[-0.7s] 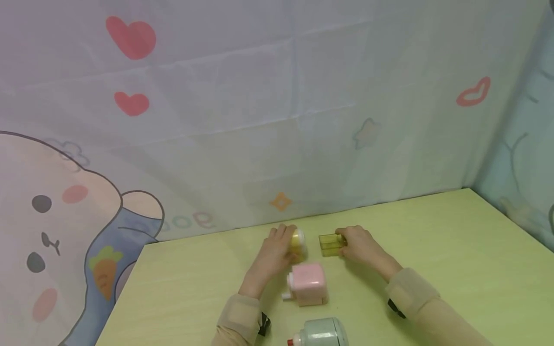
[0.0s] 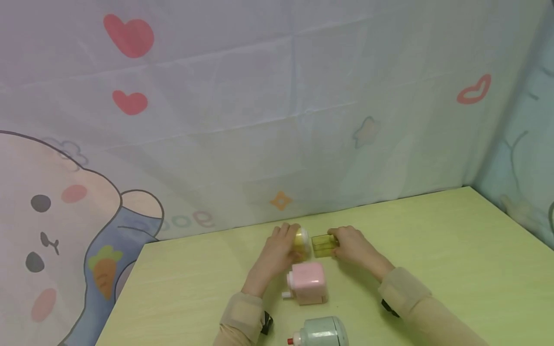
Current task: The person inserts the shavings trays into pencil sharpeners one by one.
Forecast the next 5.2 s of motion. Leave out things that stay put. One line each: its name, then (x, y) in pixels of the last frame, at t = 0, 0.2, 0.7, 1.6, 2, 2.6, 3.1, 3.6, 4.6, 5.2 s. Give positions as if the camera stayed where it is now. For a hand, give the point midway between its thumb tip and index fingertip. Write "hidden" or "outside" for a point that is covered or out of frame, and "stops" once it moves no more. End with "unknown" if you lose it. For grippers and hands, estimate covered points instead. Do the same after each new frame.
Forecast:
right hand: (334, 239) (332, 241) (331, 243) (325, 240) (325, 241) (325, 243) (320, 244) (319, 243) stops

